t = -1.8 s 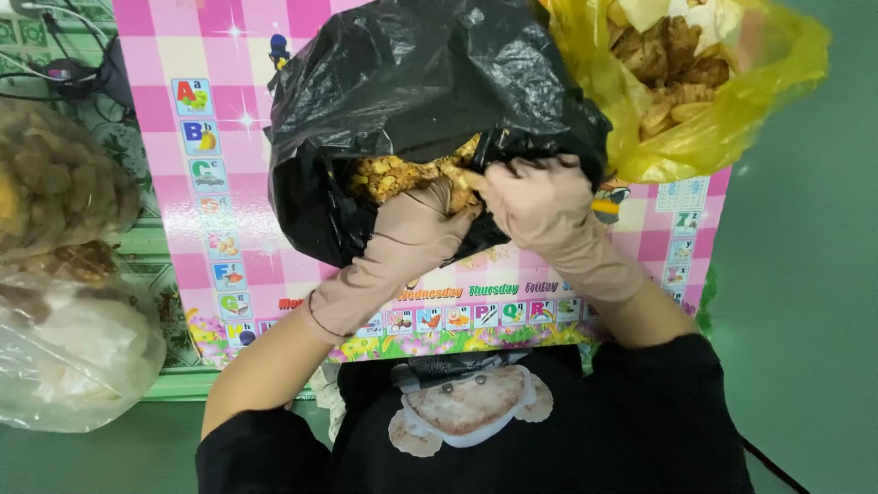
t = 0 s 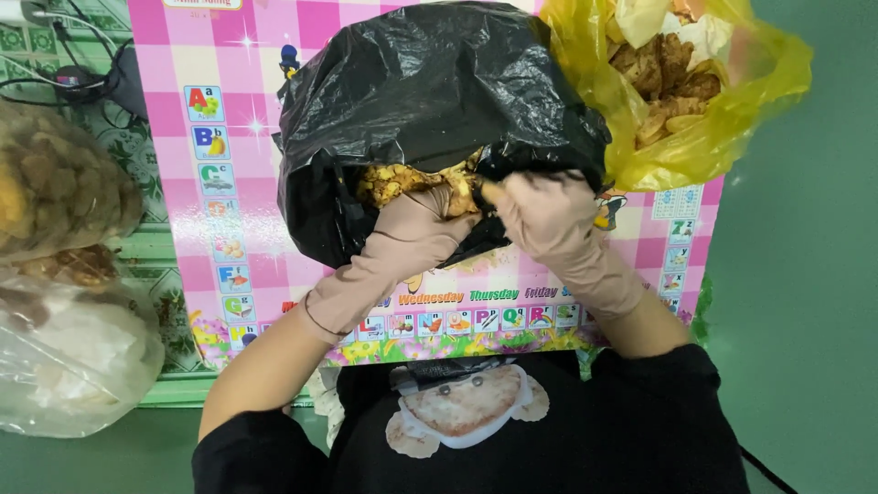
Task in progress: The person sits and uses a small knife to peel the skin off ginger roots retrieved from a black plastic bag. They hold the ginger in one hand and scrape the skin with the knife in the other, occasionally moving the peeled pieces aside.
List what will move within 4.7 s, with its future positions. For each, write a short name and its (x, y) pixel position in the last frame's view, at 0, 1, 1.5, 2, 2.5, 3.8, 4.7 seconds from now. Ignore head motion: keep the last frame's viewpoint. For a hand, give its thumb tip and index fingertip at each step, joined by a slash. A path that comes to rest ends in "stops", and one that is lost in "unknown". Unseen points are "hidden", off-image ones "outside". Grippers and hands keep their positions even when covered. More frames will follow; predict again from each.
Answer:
small knife with yellow handle: (508, 191) (518, 196) (512, 206) (512, 191) (499, 201) (485, 207) (465, 229)
partly peeled ginger root: (460, 195) (461, 199) (463, 203) (459, 199) (465, 213) (461, 216) (434, 217)
left hand: (476, 212)/(482, 212) (468, 206)/(447, 208) (474, 211)/(463, 218) (477, 210)/(464, 221) (479, 222)/(466, 233) (452, 227)/(457, 233) (448, 230)/(423, 234)
right hand: (487, 188)/(524, 207) (480, 185)/(523, 204) (495, 209)/(512, 214) (496, 195)/(492, 166) (500, 213)/(476, 169) (494, 216)/(476, 177) (485, 232)/(470, 212)

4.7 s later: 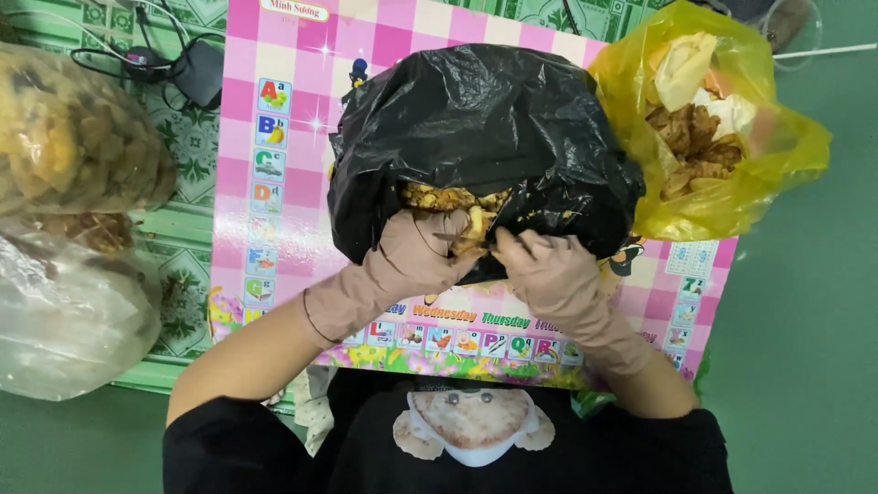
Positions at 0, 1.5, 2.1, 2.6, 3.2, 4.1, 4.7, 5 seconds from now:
small knife with yellow handle: (494, 248) (499, 251) (516, 233) (520, 232) (501, 258) (503, 255) (529, 241) (520, 237)
partly peeled ginger root: (471, 229) (472, 246) (481, 242) (476, 235) (473, 243) (473, 257) (471, 246) (474, 242)
left hand: (482, 243)/(458, 244) (478, 258)/(457, 260) (487, 258)/(465, 254) (474, 248)/(469, 229) (468, 255)/(446, 256) (476, 257)/(458, 256) (485, 259)/(458, 249) (475, 254)/(481, 221)
right hand: (512, 253)/(500, 233) (498, 268)/(482, 220) (509, 241)/(498, 204) (497, 242)/(503, 192) (488, 269)/(486, 217) (488, 259)/(481, 231) (523, 248)/(507, 214) (515, 244)/(510, 197)

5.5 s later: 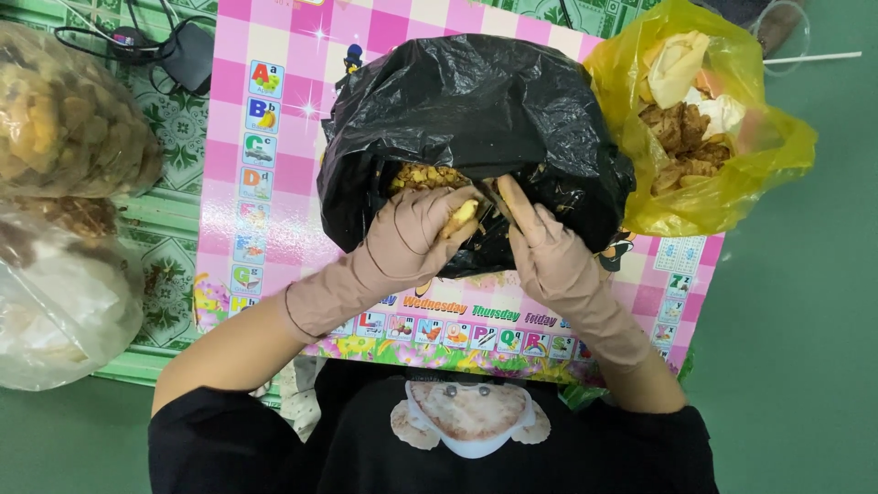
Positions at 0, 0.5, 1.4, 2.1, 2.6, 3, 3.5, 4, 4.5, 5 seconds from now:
small knife with yellow handle: (513, 224) (506, 243) (495, 242) (504, 220) (509, 235) (490, 258) (490, 271) (504, 228) (487, 252) (480, 249)
partly peeled ginger root: (460, 218) (465, 227) (455, 231) (452, 228) (456, 234) (453, 239) (453, 248) (461, 245) (463, 231) (466, 228)
left hand: (470, 224)/(478, 194) (482, 231)/(495, 206) (488, 247)/(470, 229) (481, 234)/(465, 236) (486, 262)/(479, 253) (479, 273)/(489, 250) (470, 284)/(485, 263) (484, 279)/(491, 254) (482, 253)/(498, 225) (470, 246)/(487, 234)
right hand: (514, 232)/(509, 178) (507, 258)/(502, 242) (502, 255)/(490, 194) (501, 229)/(495, 177) (512, 236)/(509, 203) (495, 268)/(470, 234) (487, 279)/(466, 245) (503, 242)/(489, 204) (487, 262)/(474, 214) (487, 260)/(467, 222)

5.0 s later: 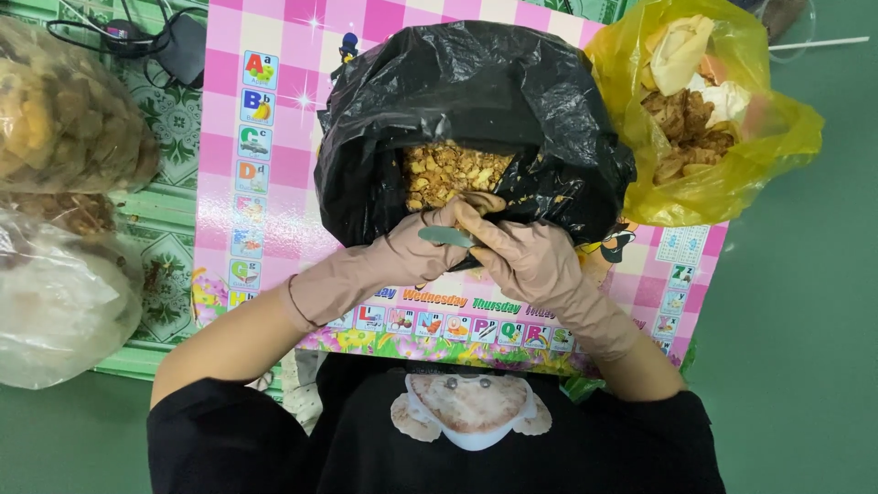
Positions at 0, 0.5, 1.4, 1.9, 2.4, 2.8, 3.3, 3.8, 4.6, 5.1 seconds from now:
small knife with yellow handle: (477, 243) (475, 237) (477, 233) (486, 247) (484, 247) (481, 252) (471, 242) (501, 211) (493, 242) (481, 245)
partly peeled ginger root: (462, 222) (461, 219) (454, 229) (462, 227) (461, 231) (457, 234) (462, 232) (469, 228) (465, 201) (464, 214)
left hand: (467, 240)/(484, 227) (443, 266)/(459, 226) (445, 257)/(463, 241) (463, 206)/(448, 225) (463, 220)/(470, 241) (445, 232)/(459, 238) (462, 247)/(470, 249) (477, 248)/(494, 237) (474, 233)/(485, 196) (471, 223)/(470, 208)
right hand: (484, 254)/(464, 215) (479, 252)/(464, 217) (492, 244)/(474, 208) (487, 258)/(473, 211) (490, 260)/(470, 224) (486, 266)/(467, 232) (483, 252)/(466, 216) (508, 236)/(493, 192) (496, 247)/(492, 178) (498, 234)/(489, 180)

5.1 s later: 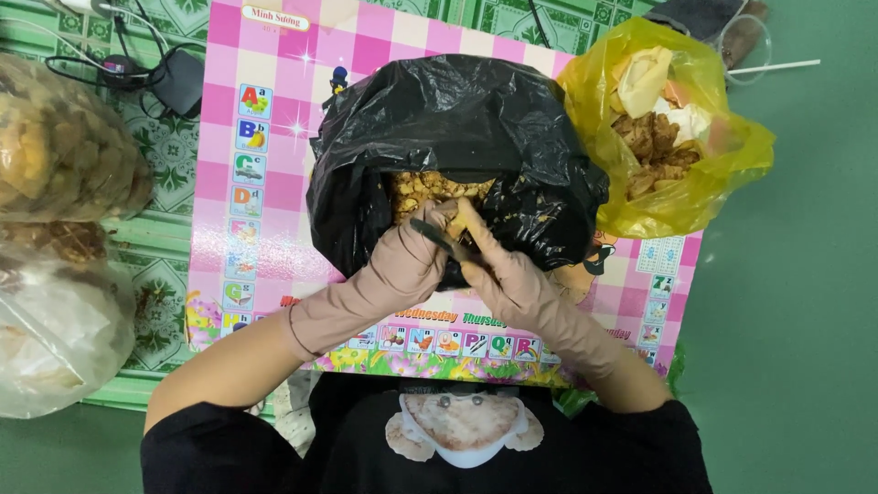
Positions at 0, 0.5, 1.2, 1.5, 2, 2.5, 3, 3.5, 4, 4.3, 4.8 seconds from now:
small knife with yellow handle: (468, 257) (472, 238) (471, 225) (492, 216) (470, 245) (471, 247) (481, 251) (478, 249) (474, 230) (481, 229) (504, 235)
left hand: (458, 236)/(457, 222) (450, 237)/(450, 220) (461, 237)/(453, 209) (458, 243)/(468, 213) (454, 246)/(455, 234) (474, 246)/(468, 231) (467, 250)/(462, 229) (460, 245)/(481, 207) (463, 240)/(471, 220) (464, 244)/(471, 215) (467, 240)/(467, 191)
right hand: (484, 246)/(473, 195) (476, 247)/(474, 190) (477, 247)/(465, 206) (499, 228)/(493, 184) (469, 253)/(458, 207) (475, 254)/(462, 206) (482, 260)/(474, 199) (488, 247)/(478, 207) (474, 244)/(464, 212) (484, 243)/(469, 210) (504, 227)/(484, 206)

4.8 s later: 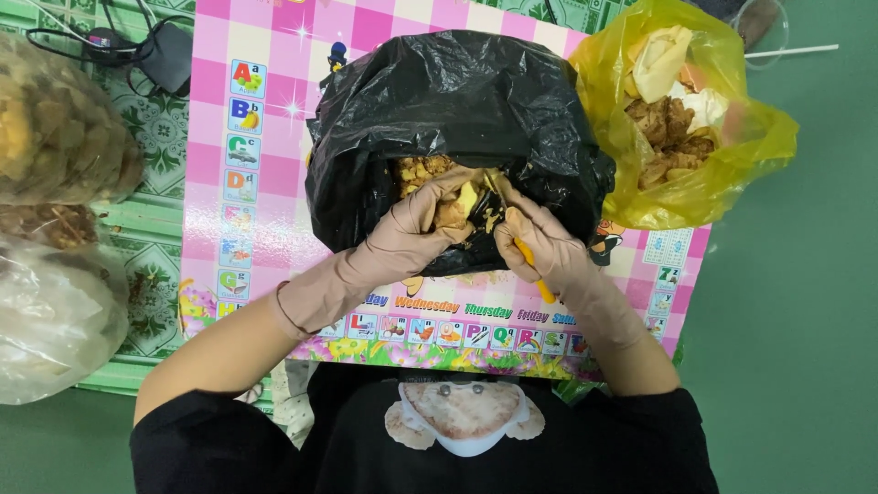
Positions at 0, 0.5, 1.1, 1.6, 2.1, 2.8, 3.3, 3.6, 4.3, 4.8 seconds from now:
small knife with yellow handle: (510, 226) (505, 226) (483, 248) (482, 242) (491, 220) (478, 236) (477, 240) (473, 231) (500, 226) (487, 238)
partly peeled ginger root: (458, 207) (454, 210) (461, 222) (462, 217) (459, 225) (452, 233) (452, 221) (450, 229) (454, 202) (456, 229)
left hand: (472, 230)/(474, 179) (472, 229)/(470, 177) (470, 240)/(477, 193) (466, 239)/(476, 207) (470, 245)/(474, 227) (474, 248)/(487, 219) (472, 235)/(478, 207) (474, 234)/(480, 215) (468, 230)/(468, 177) (479, 249)/(483, 215)
right hand: (511, 218)/(490, 195) (505, 233)/(484, 187) (492, 273)/(487, 207) (477, 255)/(486, 183) (492, 238)/(478, 193) (486, 250)/(474, 216) (476, 253)/(462, 206) (478, 248)/(468, 212) (504, 229)/(490, 190) (488, 245)/(478, 209)

